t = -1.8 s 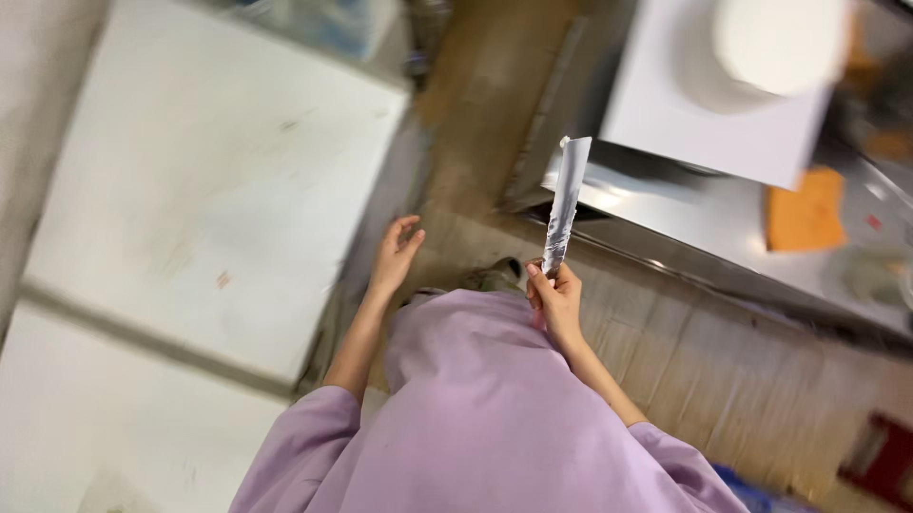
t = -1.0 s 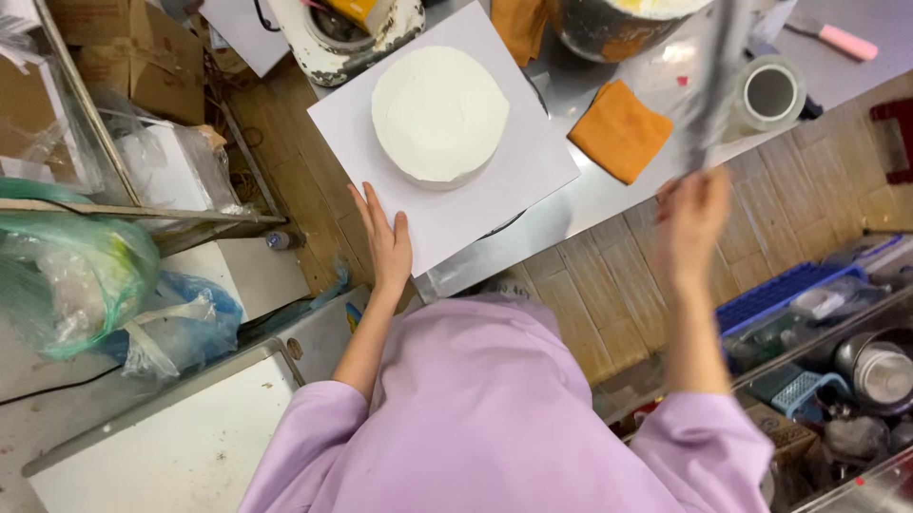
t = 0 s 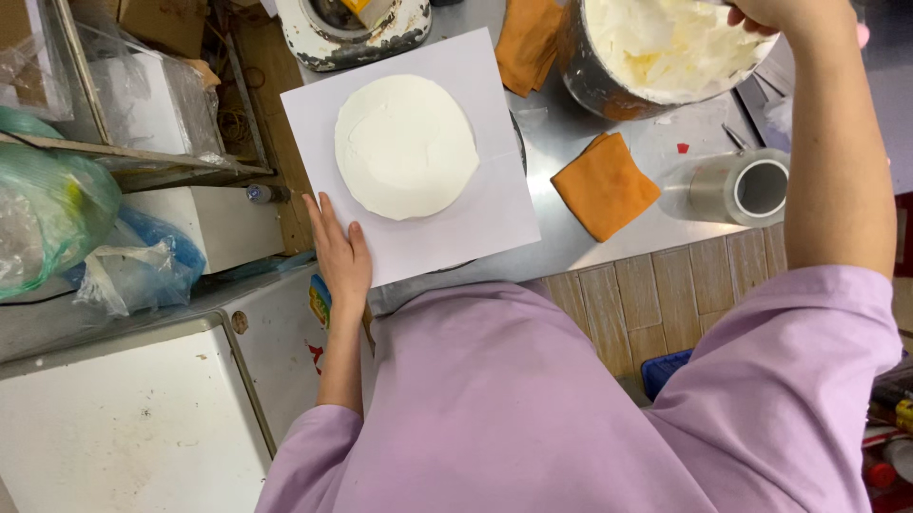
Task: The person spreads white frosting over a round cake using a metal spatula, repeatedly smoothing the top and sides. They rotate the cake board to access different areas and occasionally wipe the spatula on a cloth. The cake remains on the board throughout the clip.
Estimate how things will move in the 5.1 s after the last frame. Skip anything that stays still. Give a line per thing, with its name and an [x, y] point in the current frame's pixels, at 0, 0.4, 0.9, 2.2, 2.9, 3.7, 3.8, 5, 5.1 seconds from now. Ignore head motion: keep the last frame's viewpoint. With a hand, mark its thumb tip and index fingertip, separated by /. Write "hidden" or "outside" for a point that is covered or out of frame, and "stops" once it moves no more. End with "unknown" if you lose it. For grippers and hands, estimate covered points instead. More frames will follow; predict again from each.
metal spatula with pink handle: [705, 97] [734, 54] [473, 145] [534, 129] [519, 211] [513, 228] [510, 227] [694, 41] [710, 25]
round frosted cake on square white board: [408, 154] [404, 153] [401, 166] [415, 161] [434, 193] [432, 185] [426, 188] [413, 183] [414, 180]
left hand: [353, 221]/[318, 191] [355, 215]/[321, 187] [354, 211]/[322, 184] [373, 243]/[374, 233] [346, 275]/[408, 246] [285, 294]/[343, 239] [288, 300]/[346, 239] [400, 263]/[401, 255] [402, 264]/[404, 255]

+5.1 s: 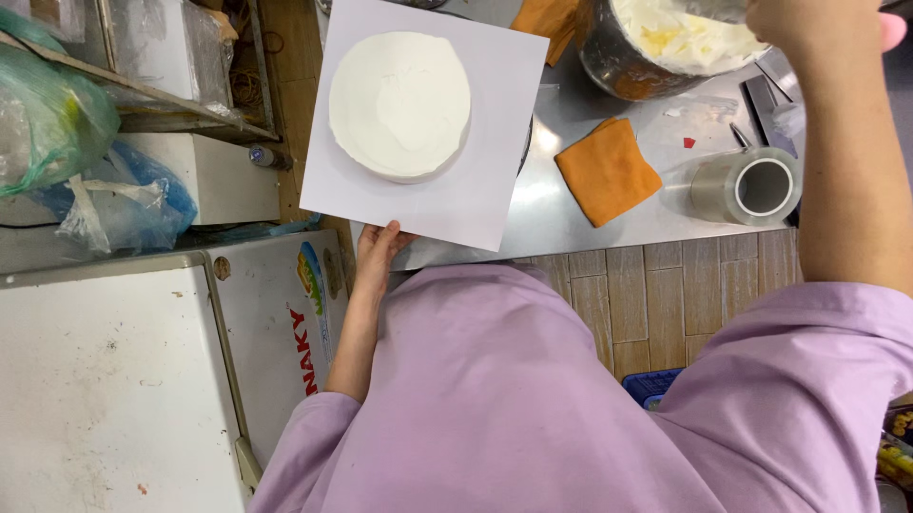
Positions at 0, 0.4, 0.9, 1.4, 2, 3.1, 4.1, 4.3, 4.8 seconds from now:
metal spatula with pink handle: [735, 10] [781, 28] [502, 135] [500, 114] [481, 144] [495, 167] [452, 180] [443, 176] [434, 198]
left hand: [394, 221]/[398, 214] [402, 224]/[404, 218] [400, 231]/[415, 213] [398, 231]/[410, 210] [402, 233]/[419, 215] [282, 228]/[349, 201] [278, 197]/[347, 181] [258, 188]/[337, 177] [233, 190]/[306, 160]
right hand: [775, 13]/[781, 0] [789, 27]/[786, 24] [564, 180]/[545, 151] [553, 151]/[535, 124] [529, 181]/[516, 159] [540, 219]/[534, 193] [481, 233]/[479, 208] [475, 232]/[470, 205] [468, 250]/[463, 224]

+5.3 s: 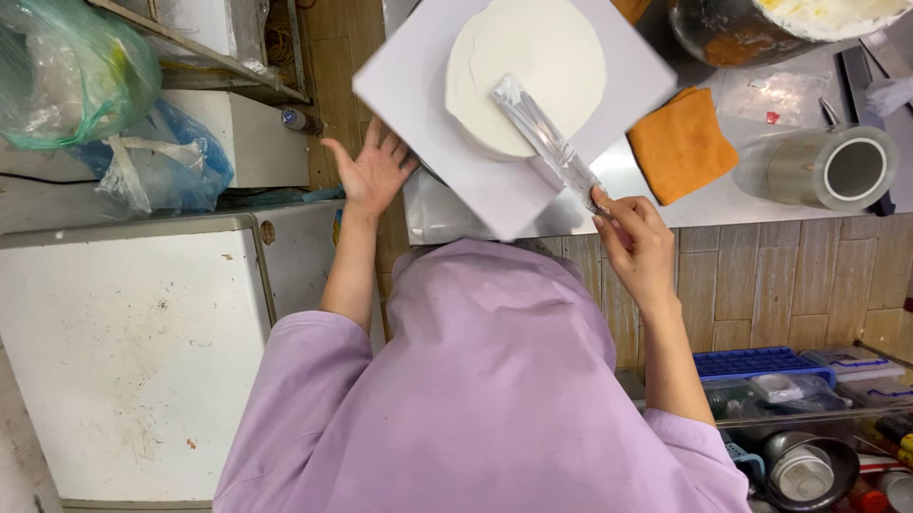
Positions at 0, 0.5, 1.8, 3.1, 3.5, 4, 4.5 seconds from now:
metal spatula with pink handle: [566, 160] [792, 27] [715, 209] [717, 174] [766, 99] [728, 122] [728, 122]
round frosted cake on square white board: [521, 80] [508, 61] [484, 60] [482, 63] [492, 62] [503, 57] [490, 43]
small clear plastic scraper: hidden hidden [607, 57] [607, 57] [607, 57] [607, 57] [624, 101]
left hand: [323, 140]/[386, 112] [382, 169]/[460, 166] [487, 190]/[505, 196] [451, 174]/[460, 159] [460, 172]/[460, 154] [445, 142]/[445, 129] [415, 122]/[428, 114]
right hand: [595, 219]/[597, 190] [754, 85]/[795, 35] [705, 239]/[696, 227] [670, 226]/[706, 203] [750, 136]/[788, 103] [637, 67]/[669, 64] [697, 91]/[703, 86]

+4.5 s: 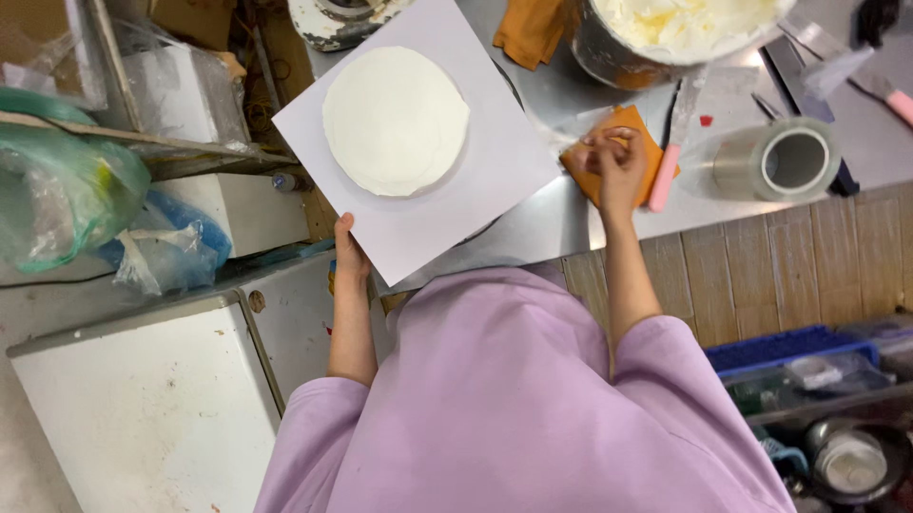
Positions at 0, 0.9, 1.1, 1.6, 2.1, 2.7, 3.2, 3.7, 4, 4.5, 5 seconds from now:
round frosted cake on square white board: [407, 131] [409, 118] [406, 124] [400, 133] [408, 134] [432, 144] [423, 126] [415, 133] [429, 142] [433, 135] [415, 141]
small clear plastic scraper: [564, 144] [500, 87] [492, 101] [477, 125] [523, 162] [503, 156] [495, 137] [479, 146] [485, 169] [497, 155] [474, 195]
left hand: [346, 216]/[367, 199] [340, 208]/[345, 189] [349, 241]/[359, 215] [259, 195]/[334, 186] [239, 180]/[316, 171] [294, 196]/[372, 202] [305, 205]/[382, 205] [313, 199]/[389, 204] [288, 180]/[365, 183] [298, 196]/[379, 195] [246, 188]/[324, 166]
right hand: [601, 142]/[607, 136] [479, 139]/[458, 108] [463, 158]/[440, 129] [434, 191]/[414, 165] [485, 219]/[479, 188] [468, 223]/[453, 194] [461, 209]/[446, 178] [447, 219]/[429, 184] [453, 241]/[438, 208] [460, 229]/[447, 197] [465, 247]/[449, 223]

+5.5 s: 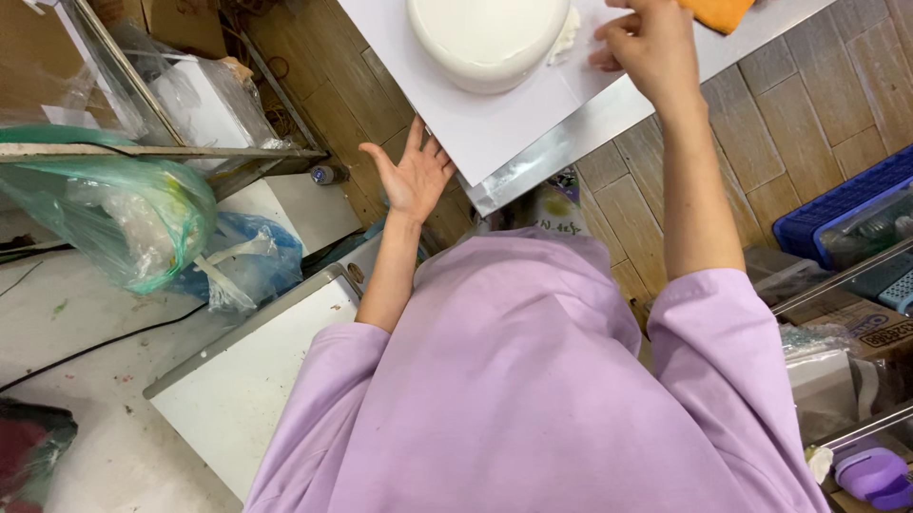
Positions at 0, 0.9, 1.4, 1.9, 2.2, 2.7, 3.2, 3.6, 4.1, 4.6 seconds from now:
round frosted cake on square white board: [488, 36] [483, 35] [495, 32] [506, 31] [505, 28] [506, 29] [518, 30] [516, 20] stops
small clear plastic scraper: [568, 34] [557, 46] [557, 59] [573, 70] [589, 27] [571, 52] [578, 56] [610, 32] outside [590, 21]
left hand: [358, 147]/[425, 110] [362, 146]/[424, 114] [384, 147]/[453, 127] [385, 148]/[451, 125] [394, 147]/[464, 131] [377, 151]/[445, 128] [381, 156]/[443, 126] [381, 157]/[443, 129] [388, 160]/[454, 133] [389, 162]/[458, 137]
right hand: [619, 29]/[610, 2] [599, 40]/[593, 7] [600, 59]/[595, 24] [623, 69]/[616, 35] [639, 36]/outside [614, 46]/[609, 9] [624, 52]/[620, 17] [668, 22]/outside outside [641, 5]/outside

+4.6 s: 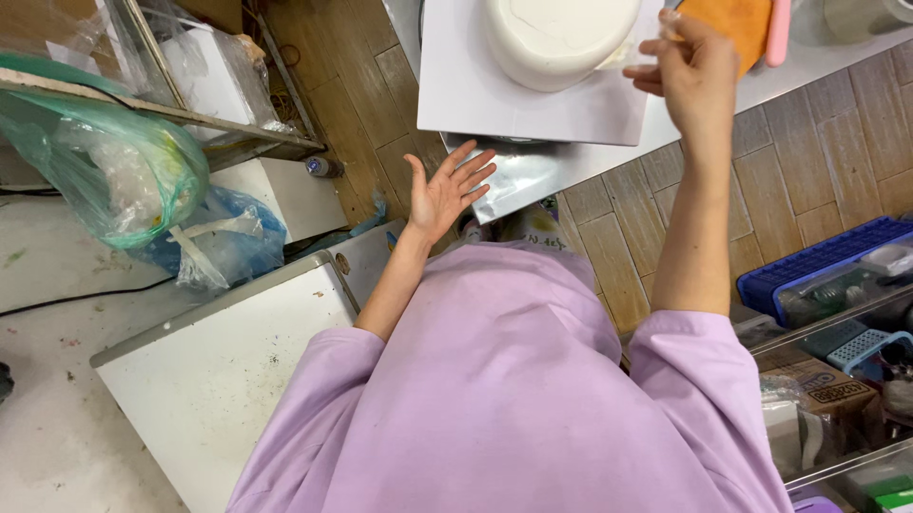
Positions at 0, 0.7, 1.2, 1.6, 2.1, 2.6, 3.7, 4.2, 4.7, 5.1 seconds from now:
round frosted cake on square white board: [551, 36] [549, 32] [544, 34] [545, 31] [530, 28] [536, 35] [517, 31] [520, 32] [516, 32] [526, 38]
small clear plastic scraper: [619, 51] [618, 33] [595, 56] [633, 42] [611, 10] [596, 36] hidden [587, 14] [577, 38] [629, 20]
left hand: [405, 155]/[474, 142] [402, 159]/[468, 147] [407, 161]/[472, 151] [414, 162]/[476, 155] [492, 182]/[500, 165] [534, 200]/[529, 150] [535, 211]/[535, 166] [517, 183]/[518, 147] [534, 195]/[538, 154] [513, 182]/[518, 151]
right hand: [668, 44]/[662, 13] [674, 30]/outside [638, 49]/[638, 17] [692, 43]/[698, 9] [670, 13]/outside [642, 38]/[650, 7] unknown

